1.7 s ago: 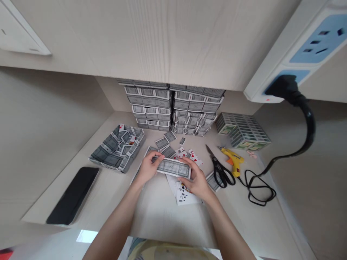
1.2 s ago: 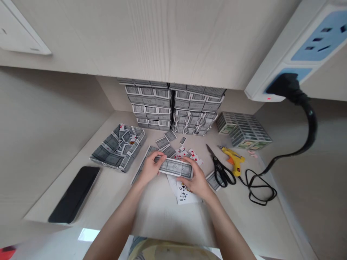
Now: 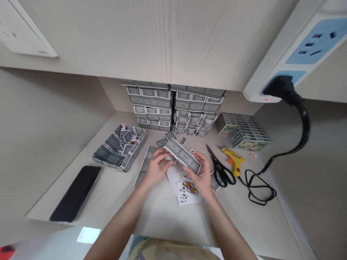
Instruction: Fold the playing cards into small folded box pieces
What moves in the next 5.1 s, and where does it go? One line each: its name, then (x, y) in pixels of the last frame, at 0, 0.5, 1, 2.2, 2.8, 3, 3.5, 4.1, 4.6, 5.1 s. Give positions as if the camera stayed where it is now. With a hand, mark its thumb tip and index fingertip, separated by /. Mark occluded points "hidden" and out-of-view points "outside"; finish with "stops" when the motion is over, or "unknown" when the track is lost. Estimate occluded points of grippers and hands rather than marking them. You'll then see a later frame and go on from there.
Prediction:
long grey folded-card strip: (182, 155) (175, 159) (173, 159) (161, 150) (159, 149) (161, 150) (165, 153) (169, 156) (171, 158) (172, 159)
small grey folded card piece: hidden hidden hidden (193, 161) (187, 165) (188, 165) (189, 163) (191, 166) (191, 168) (190, 169)
left hand: (172, 164)/(172, 157) (176, 162)/(178, 162) (172, 161)/(175, 159) (162, 153)/(165, 155) (161, 153)/(164, 155) (163, 154)/(166, 156) (168, 157)/(172, 159) (168, 158)/(172, 162) (169, 159)/(171, 164) (171, 160)/(173, 165)
right hand: (186, 168)/(197, 154) (179, 172)/(185, 159) (179, 177)/(189, 153) (192, 165)/(198, 156) (189, 167)/(190, 155) (189, 167)/(190, 154) (186, 168)/(189, 155) (185, 171)/(189, 157) (184, 174)/(188, 158) (182, 175)/(186, 158)

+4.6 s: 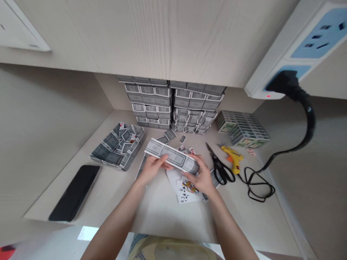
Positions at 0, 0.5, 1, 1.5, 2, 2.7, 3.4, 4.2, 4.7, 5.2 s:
long grey folded-card strip: (170, 157) (172, 158) (174, 159) (166, 155) (147, 164) (148, 156) (147, 158) (141, 165) stops
small grey folded card piece: (163, 139) (163, 139) (163, 139) (163, 139) (163, 139) (163, 139) (163, 139) (164, 140) (174, 153) (176, 156)
queen playing card: (189, 186) (189, 186) (189, 186) (189, 186) (189, 186) (189, 186) (189, 186) (190, 177) (192, 175) (192, 161)
left hand: (168, 157)/(171, 162) (171, 159)/(173, 163) (175, 162)/(175, 166) (162, 150)/(163, 155) (146, 157)/(143, 152) (148, 165)/(141, 151) (148, 168)/(144, 158) (165, 144)/(164, 135) (176, 158)/(175, 144) (176, 162)/(179, 147)
right hand: (184, 172)/(188, 156) (182, 174)/(186, 157) (181, 173)/(184, 157) (183, 171)/(181, 160) (185, 169)/(181, 163) (184, 170)/(179, 168) (184, 171)/(179, 170) (189, 189)/(187, 168) (188, 171)/(190, 168) (192, 153)/(195, 150)

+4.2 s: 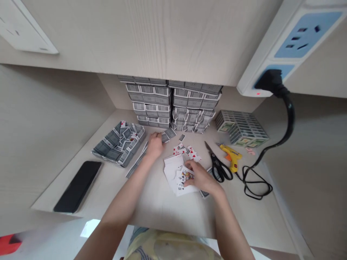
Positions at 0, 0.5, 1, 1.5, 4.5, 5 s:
small grey folded card piece: (163, 138) (172, 149) (173, 152) (174, 154) (169, 157) (170, 160)
small grey folded card piece: (170, 133) (170, 133) (170, 133) (170, 133) (195, 154) (193, 161)
queen playing card: (188, 174) (189, 172) (189, 158) (189, 161) (181, 154) (182, 158)
left hand: (164, 143)/(163, 134) (174, 156)/(174, 142) (175, 160)/(177, 145) (175, 163)/(181, 148) (176, 162)/(175, 148) (178, 167)/(176, 152)
right hand: (187, 186)/(185, 166) (186, 168)/(188, 165) (190, 151)/(193, 148) (188, 155)/(189, 151) (192, 161)/(194, 148) (190, 171)/(190, 153)

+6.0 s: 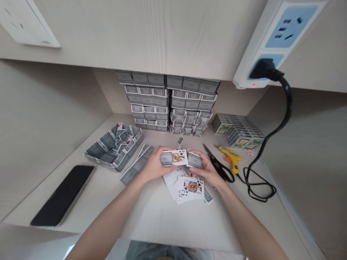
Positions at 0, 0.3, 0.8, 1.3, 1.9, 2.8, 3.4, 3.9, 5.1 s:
small grey folded card piece: (166, 158) (167, 160) (168, 161) (172, 166) (176, 168) (156, 152) (148, 155) (142, 159) (142, 159)
small grey folded card piece: (195, 160) (196, 160) (195, 162) (192, 166) (190, 168) (164, 148) (153, 150) stops
queen playing card: (179, 157) (180, 158) (180, 159) (181, 166) hidden hidden hidden hidden hidden
jack card paired with a number card: (193, 186) (193, 186) (193, 186) (193, 186) (193, 186) (193, 186) (193, 186) (189, 181) (201, 161)
left hand: (173, 165)/(171, 152) (175, 166)/(174, 152) (174, 168)/(175, 154) (178, 174)/(180, 159) (184, 181)/(183, 161) (163, 154)/(155, 145) (153, 155)/(147, 143) (187, 196)/(184, 162) (175, 161)/(174, 159)
right hand: (192, 171)/(192, 154) (191, 170)/(192, 154) (191, 171)/(190, 155) (188, 176)/(186, 159) (188, 176)/(186, 160) (200, 157)/(200, 153) (188, 188)/(188, 174) (186, 191)/(187, 175) (201, 156)/(200, 156)

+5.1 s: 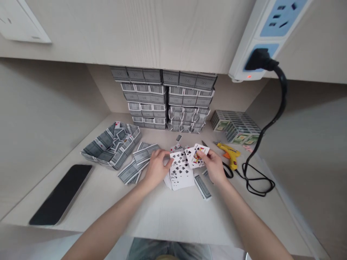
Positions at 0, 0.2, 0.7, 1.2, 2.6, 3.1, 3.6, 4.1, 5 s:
jack card paired with a number card: (197, 156) (191, 153) (181, 156) (179, 159) (177, 154) (177, 154) stops
left hand: (173, 159)/(172, 156) (177, 162)/(177, 156) (179, 160)/(178, 162) (175, 156)/(169, 168) (174, 153)/(171, 158) stops
right hand: (199, 152)/(198, 152) (194, 154)/(193, 155) (187, 159)/(184, 163) (186, 162)/(186, 160) (182, 156)/(181, 155) stops

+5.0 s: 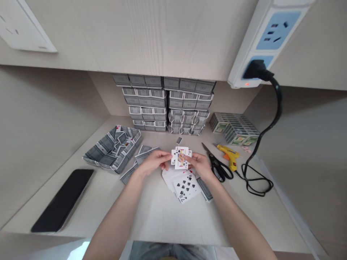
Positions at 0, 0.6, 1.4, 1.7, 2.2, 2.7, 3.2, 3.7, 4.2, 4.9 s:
left hand: (174, 157)/(175, 162) (180, 158)/(180, 160) (179, 156)/(175, 163) (176, 154)/(175, 164) (181, 157)/(175, 166) (182, 160)/(175, 169) (184, 162)/(180, 171) (185, 166)/(183, 173) (184, 164)/(182, 170) (183, 163)/(180, 170)

